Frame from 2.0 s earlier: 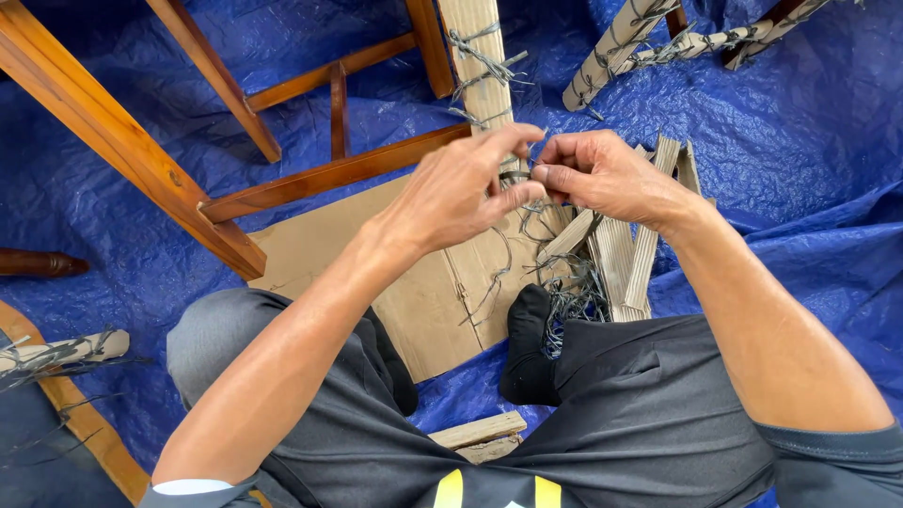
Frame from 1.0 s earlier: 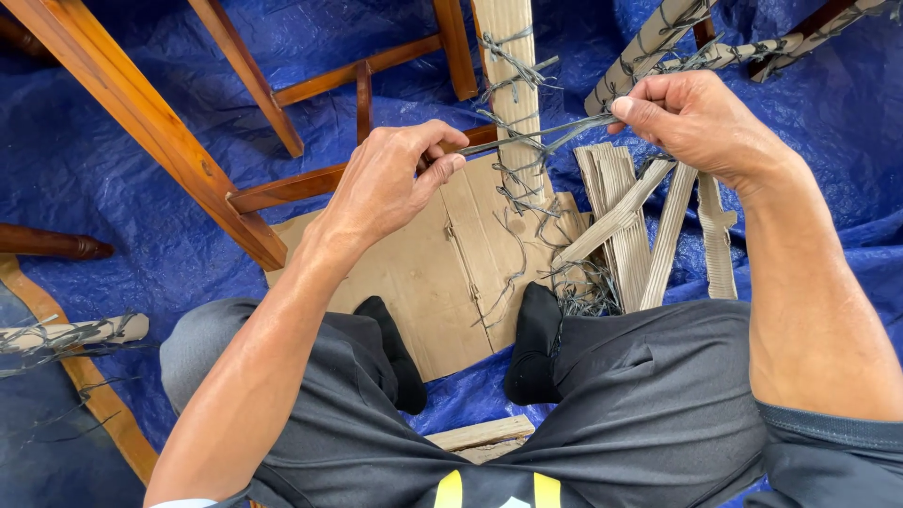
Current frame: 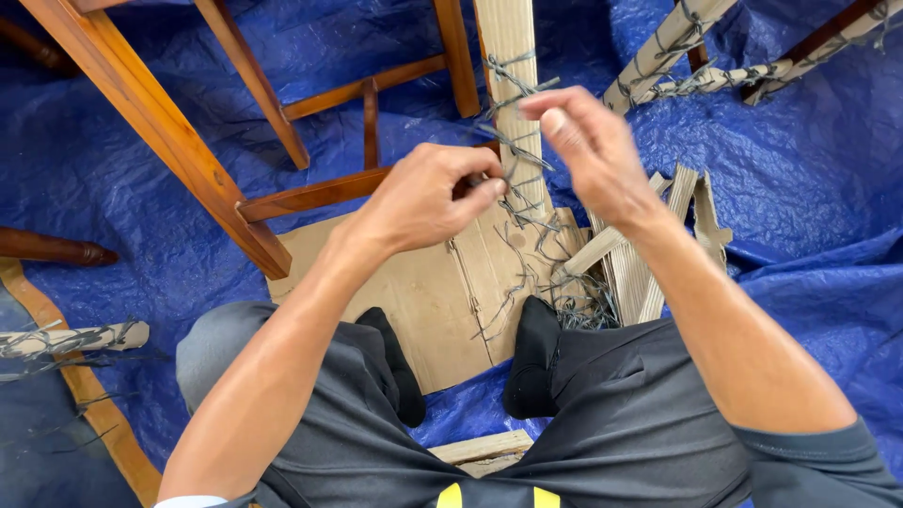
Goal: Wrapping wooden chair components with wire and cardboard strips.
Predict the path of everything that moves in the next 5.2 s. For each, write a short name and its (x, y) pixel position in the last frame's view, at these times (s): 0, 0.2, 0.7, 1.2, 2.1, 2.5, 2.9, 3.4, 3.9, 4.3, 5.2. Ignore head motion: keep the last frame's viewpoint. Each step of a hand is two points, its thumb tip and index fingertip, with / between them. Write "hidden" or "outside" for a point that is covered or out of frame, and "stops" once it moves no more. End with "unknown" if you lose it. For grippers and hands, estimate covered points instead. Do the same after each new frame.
gray tie strip: (502, 172) (503, 135) (646, 4) (550, 37) (544, 22) (505, 41) (496, 57) (496, 70) (496, 82) (473, 78) (502, 34)
left hand: (502, 182)/(499, 175) (488, 137)/(482, 136) (433, 36)/(429, 39) (474, 41)/(494, 40) (436, 61)/(426, 73) (456, 75)/(443, 84) (496, 44)/(478, 55) (512, 57)/(497, 60) (457, 50)/(480, 20) (467, 27)/(463, 72) (428, 13)/(447, 26)
right hand: (544, 116)/(523, 109) (511, 145)/(508, 179) outside (527, 21)/(522, 11) (541, 34)/(541, 35) (517, 38)/(509, 35) (500, 55)/(489, 37) (484, 66)/(484, 55) (488, 49)/(479, 42) (483, 54)/(485, 46) (541, 37)/(544, 55)

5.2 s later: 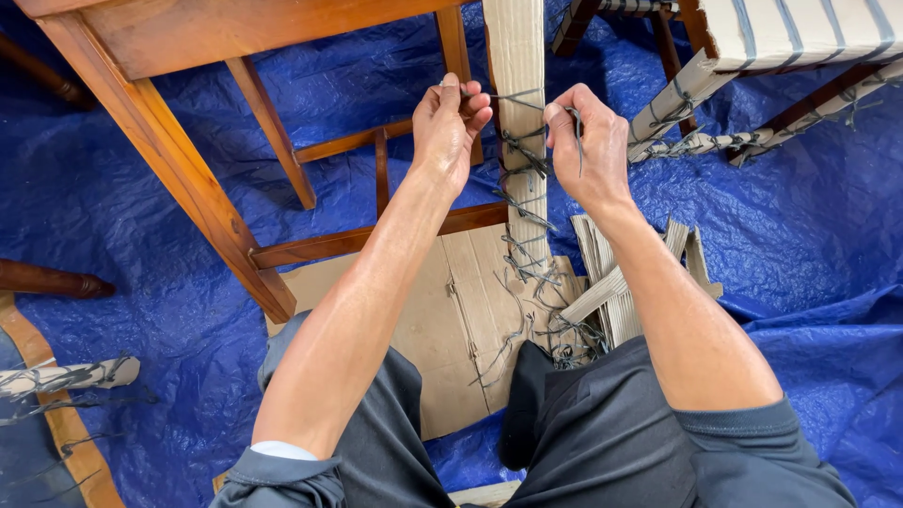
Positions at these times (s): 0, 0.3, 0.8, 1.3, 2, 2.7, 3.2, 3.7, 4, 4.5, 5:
gray tie strip: (516, 97) (526, 91) (536, 90) (496, 83) (496, 101) (501, 96) (512, 100) (511, 101) (513, 100) (510, 94) (507, 96)
left hand: (450, 75)/(466, 86) (476, 71)/(476, 68) (507, 84)/(508, 78) (503, 85)/(504, 81) (482, 85)/(473, 88) (460, 63)/(473, 50) (508, 104)/(503, 94) (500, 84)/(503, 90) (499, 87)/(501, 83) (509, 98)/(498, 97) (502, 101)/(496, 92)
right hand: (554, 104)/(555, 118) (561, 76)/(559, 94) (591, 39)/(590, 52) (588, 47)/(588, 41) (509, 89)/(512, 85) (507, 100)/(511, 101) (521, 100)/(519, 91) (511, 98)/(515, 92) (513, 95)/(522, 91) (513, 97)/(526, 93) (509, 102)/(508, 86)

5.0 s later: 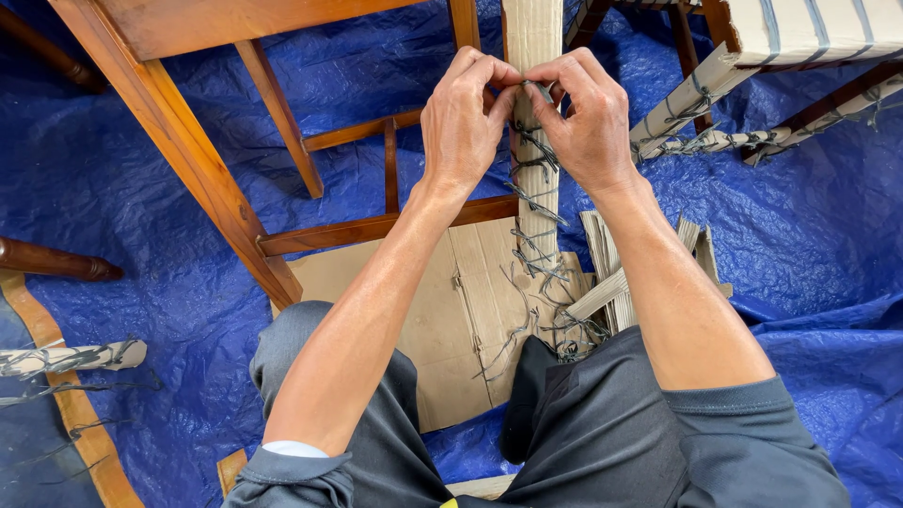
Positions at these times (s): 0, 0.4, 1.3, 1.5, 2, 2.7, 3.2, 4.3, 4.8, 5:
gray tie strip: (523, 83) (536, 91) (517, 86) (522, 82) (525, 81) (538, 72) stops
gray tie strip: hidden hidden hidden hidden hidden hidden (536, 274) (574, 63) (574, 51) (574, 47)
left hand: (518, 89)/(512, 79) (523, 78)/(513, 88) (509, 75)/(511, 90) (505, 70)/(506, 81) (516, 86)/(512, 76) (476, 75)/(457, 61) (467, 67)/(448, 93) (476, 54)/(488, 19) (503, 85)/(514, 33) (509, 76)/(525, 35)
right hand: (526, 90)/(525, 73) (530, 84)/(544, 82) (528, 88)/(530, 78) (529, 88)/(534, 78) (534, 81)/(537, 74) (636, 147)/(633, 152) (536, 282)/(539, 281) (576, 59)/(572, 56) (551, 63)/(549, 55) (549, 68)/(547, 58)

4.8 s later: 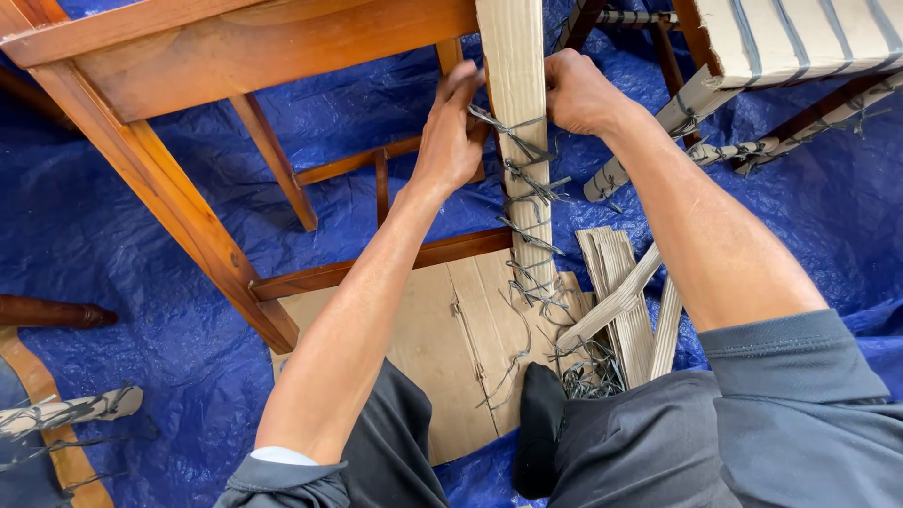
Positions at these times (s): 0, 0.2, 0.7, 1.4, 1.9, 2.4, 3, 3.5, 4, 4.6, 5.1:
gray tie strip: (546, 90) (546, 85) (546, 74) (541, 59) (522, 38) (491, 71) (503, 83) (509, 96) (502, 69) stops
left hand: (478, 124)/(487, 75) (484, 114)/(498, 75) (477, 94)/(477, 85) (448, 75)/(442, 82) (454, 72)/(447, 81) (490, 72)/(477, 79) (486, 86)/(485, 68) (489, 56)/(488, 105) (472, 63)/(482, 78) (457, 54)/(464, 69) (494, 73)/(494, 63)
right hand: (525, 100)/(523, 91) (524, 104)/(521, 94) (537, 81)/(530, 68) (564, 74)/(556, 59) (510, 49)/(509, 44) (488, 83)/(478, 63) (503, 82)/(491, 68) (510, 90)/(513, 85) (513, 78)/(527, 82) (547, 60)/(560, 77) (524, 67)/(519, 55)

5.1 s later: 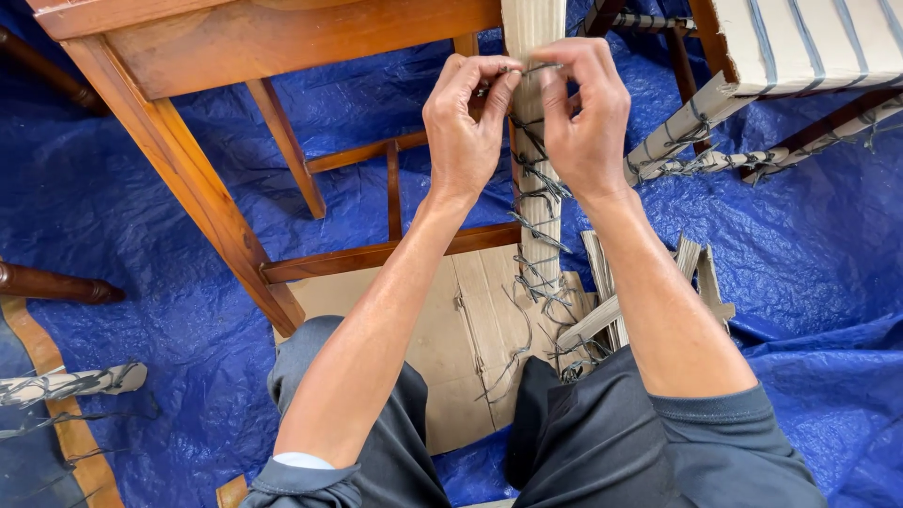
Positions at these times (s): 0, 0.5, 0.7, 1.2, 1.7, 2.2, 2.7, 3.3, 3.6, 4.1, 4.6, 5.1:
gray tie strip: (528, 69) (520, 73) (525, 68) (514, 70) (517, 73) (523, 68) (522, 68) (514, 66) (510, 70) (507, 62) (515, 63) (527, 64)
left hand: (515, 75)/(515, 65) (506, 80)/(504, 70) (502, 66)/(498, 61) (502, 89)/(492, 91) (513, 70)/(503, 66) (509, 78)/(513, 54) (519, 71)/(513, 63) (512, 68)/(509, 56) (514, 86)/(504, 80) (516, 79)/(506, 75) (516, 78)/(505, 79) (510, 72)/(505, 74)
right hand: (544, 70)/(540, 58) (528, 71)/(534, 74) (541, 65)/(540, 65) (520, 63)/(526, 56) (519, 74)/(517, 65) (531, 59)/(529, 59) (533, 60)/(543, 61) (525, 72)/(527, 70) (525, 75)/(528, 71) (518, 65)/(529, 72) (519, 54)/(532, 60) (556, 35)/(565, 44)

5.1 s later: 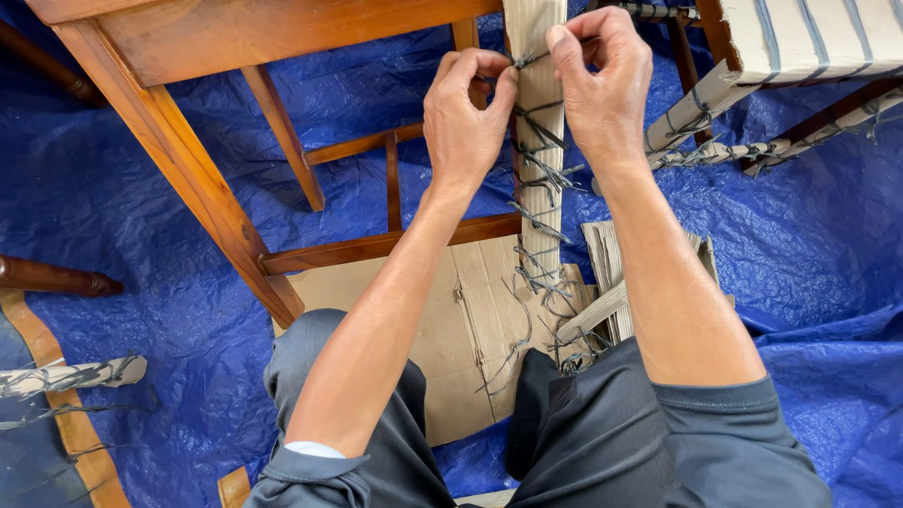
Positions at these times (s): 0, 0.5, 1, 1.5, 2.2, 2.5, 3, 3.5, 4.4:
tangled bundle of gray ties: (580, 356) (580, 356) (580, 356) (582, 347) (529, 320) (524, 329) (508, 327) stops
narrow corrugated cardboard strip: (597, 309) (597, 309) (597, 309) (597, 309) (597, 309) (597, 309) (597, 309) (621, 271) (609, 300)
left hand: (509, 69)/(504, 70) (413, 73)/(397, 95) (359, 145)/(354, 140) (386, 140)/(380, 135) (386, 180)/(387, 175) (343, 243)/(341, 241) (318, 294)/(317, 279) (340, 289)/(341, 275) (466, 339)/(468, 336)
right hand: (555, 31)/(564, 40) (627, 196)/(631, 192) (574, 319)/(609, 297) (558, 301)/(560, 298) (494, 304)/(495, 297) (519, 296)/(535, 275) (496, 321)/(496, 313) (577, 317)/(581, 316) (461, 365)/(466, 342)

